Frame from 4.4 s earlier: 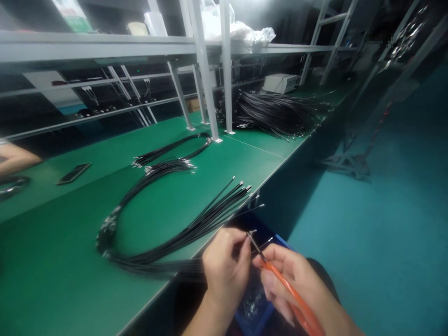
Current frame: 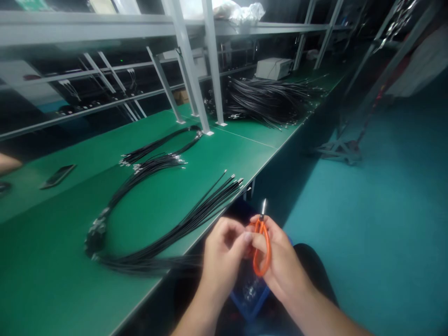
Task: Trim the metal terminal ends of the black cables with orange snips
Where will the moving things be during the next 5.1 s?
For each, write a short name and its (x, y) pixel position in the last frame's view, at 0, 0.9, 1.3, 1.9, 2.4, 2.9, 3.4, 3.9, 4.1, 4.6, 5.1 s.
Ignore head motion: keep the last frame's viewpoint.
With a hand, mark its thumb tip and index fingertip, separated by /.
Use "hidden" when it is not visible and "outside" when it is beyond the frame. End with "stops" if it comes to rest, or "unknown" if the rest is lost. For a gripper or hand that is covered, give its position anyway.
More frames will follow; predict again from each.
orange-handled snips: (262, 241) (262, 238) (261, 237) (261, 239) (257, 246) (266, 279) (262, 270) (268, 272) (264, 277) (260, 275) (266, 245)
black cable with metal ends: (249, 233) (239, 233) (240, 234) (238, 235) (240, 233) (227, 225) (234, 231) (233, 229) (234, 231) (235, 233) (239, 235)
left hand: (250, 235)/(245, 238) (234, 234)/(242, 220) (240, 241)/(243, 239) (239, 237)/(237, 244) (242, 239)/(240, 244) (230, 231)/(226, 231) (238, 237)/(236, 238) (235, 235)/(235, 231) (236, 236)/(236, 234) (236, 238)/(236, 239) (239, 240)/(243, 242)
right hand: (248, 234)/(255, 222) (248, 231)/(254, 219) (247, 227)/(253, 217) (243, 227)/(254, 217) (245, 241)/(245, 228) (240, 272)/(241, 260) (237, 257)/(238, 255) (242, 261)/(245, 261) (238, 268)/(243, 265) (235, 262)/(241, 265) (249, 232)/(255, 219)

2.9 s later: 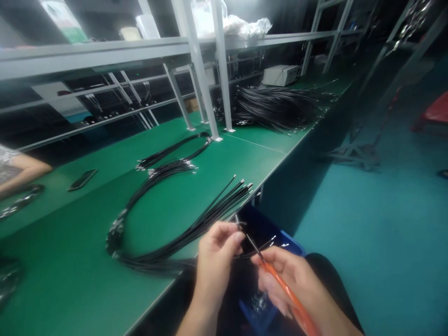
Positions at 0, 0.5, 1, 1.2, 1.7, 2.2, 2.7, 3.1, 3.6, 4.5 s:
orange-handled snips: (280, 282) (275, 273) (282, 275) (278, 280) (274, 278) (279, 248) (265, 268) (291, 270) (286, 262) (264, 244)
black cable with metal ends: (239, 227) (247, 233) (246, 231) (247, 233) (247, 235) (252, 238) (249, 237) (246, 235) (250, 240) hidden
left hand: (243, 233)/(239, 233) (251, 239)/(249, 240) (248, 237)/(248, 233) (249, 239)/(248, 237) (248, 240)/(249, 241) (252, 242)/(256, 244) (248, 242)/(253, 244) (246, 239)/(248, 241) (250, 243)/(252, 251) (230, 234)/(233, 232)
right hand: (254, 273)/(254, 263) (250, 259)/(252, 257) (256, 263)/(258, 264) (251, 269)/(256, 268) (248, 264)/(254, 267) (262, 234)/(268, 222) (260, 256)/(251, 249) (270, 279)/(264, 267) (265, 267)/(259, 260) (256, 239)/(255, 230)

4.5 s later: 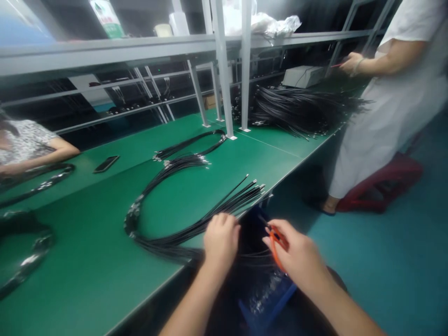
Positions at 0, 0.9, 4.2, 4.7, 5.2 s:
orange-handled snips: (275, 245) (295, 245) hidden hidden hidden
left hand: (240, 230)/(243, 228) (246, 211)/(248, 214) unknown
right hand: (267, 238)/(266, 230) (280, 229)/(283, 226) unknown

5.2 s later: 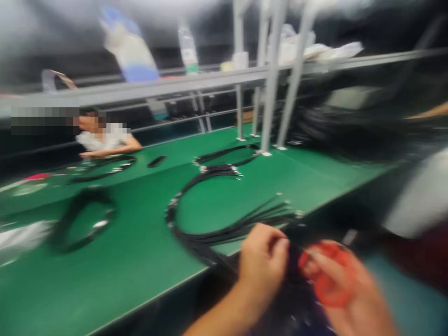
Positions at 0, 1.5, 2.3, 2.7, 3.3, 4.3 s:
orange-handled snips: hidden (329, 271) (324, 273) (327, 273) (332, 309) (340, 311)
black cable with metal ends: (294, 245) (303, 248) (304, 253) (304, 252) (294, 239) (304, 247)
left hand: (288, 247)/(296, 250) (307, 255)/(299, 261) (290, 250)/(305, 245) (304, 262)/(306, 262) (297, 245)/(298, 246) (303, 254)/(304, 254)

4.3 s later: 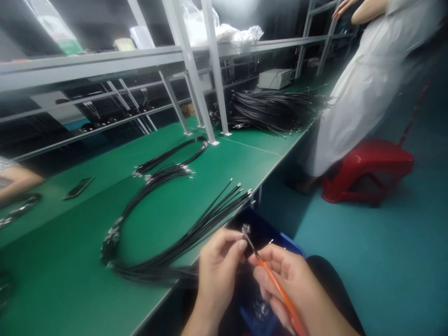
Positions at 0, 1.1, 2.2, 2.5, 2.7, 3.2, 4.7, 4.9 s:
orange-handled snips: (276, 283) (279, 275) (265, 246) (273, 244) (274, 244) (286, 261) (287, 247) (285, 247)
black cable with metal ends: (244, 234) (245, 234) (249, 238) (252, 239) (253, 240) (248, 238) hidden hidden
left hand: (244, 242)/(245, 242) (246, 239)/(246, 240) (252, 242)/(256, 252) (252, 244)/(253, 253) (250, 244)/(251, 253) (248, 244)/(247, 253) (263, 245)/(264, 252) (262, 248)/(264, 254)
right hand: (247, 264)/(251, 268) (255, 262)/(262, 250) (246, 234)/(256, 222) (256, 231)/(260, 221) (260, 227)/(261, 220) (268, 254)/(263, 240) (267, 231)/(275, 221) (265, 234)/(272, 223)

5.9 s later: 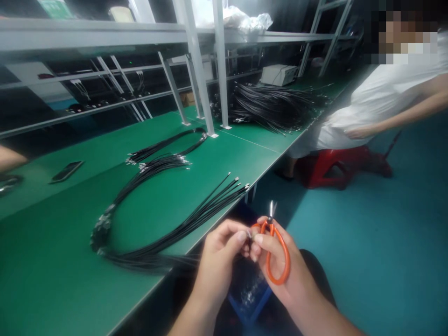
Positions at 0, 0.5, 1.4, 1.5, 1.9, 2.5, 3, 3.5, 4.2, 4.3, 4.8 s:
orange-handled snips: (274, 245) (273, 241) (271, 240) (272, 241) (270, 236) (272, 242) (261, 241) (268, 274) (266, 271) (266, 271) (269, 277)
black cable with metal ends: (249, 236) (245, 231) (248, 229) (248, 229) (246, 229) (240, 227) (239, 228) (234, 227) (241, 231) stops
left hand: (247, 232)/(249, 237) (243, 229)/(242, 231) (237, 234)/(245, 226) (237, 233)/(246, 228) (245, 235)/(247, 236) (242, 233)/(240, 236) (240, 233)/(238, 236) (232, 232)/(231, 231) (240, 235)/(241, 236) stops
right hand: (256, 234)/(261, 223) (257, 230)/(260, 220) (254, 228)/(259, 218) (253, 228)/(258, 218) (251, 225)/(256, 214) (254, 226)/(262, 214) (252, 238)/(251, 227) (240, 272)/(241, 262) (238, 260)/(243, 254) (239, 261)/(243, 255) (245, 270)/(246, 263)

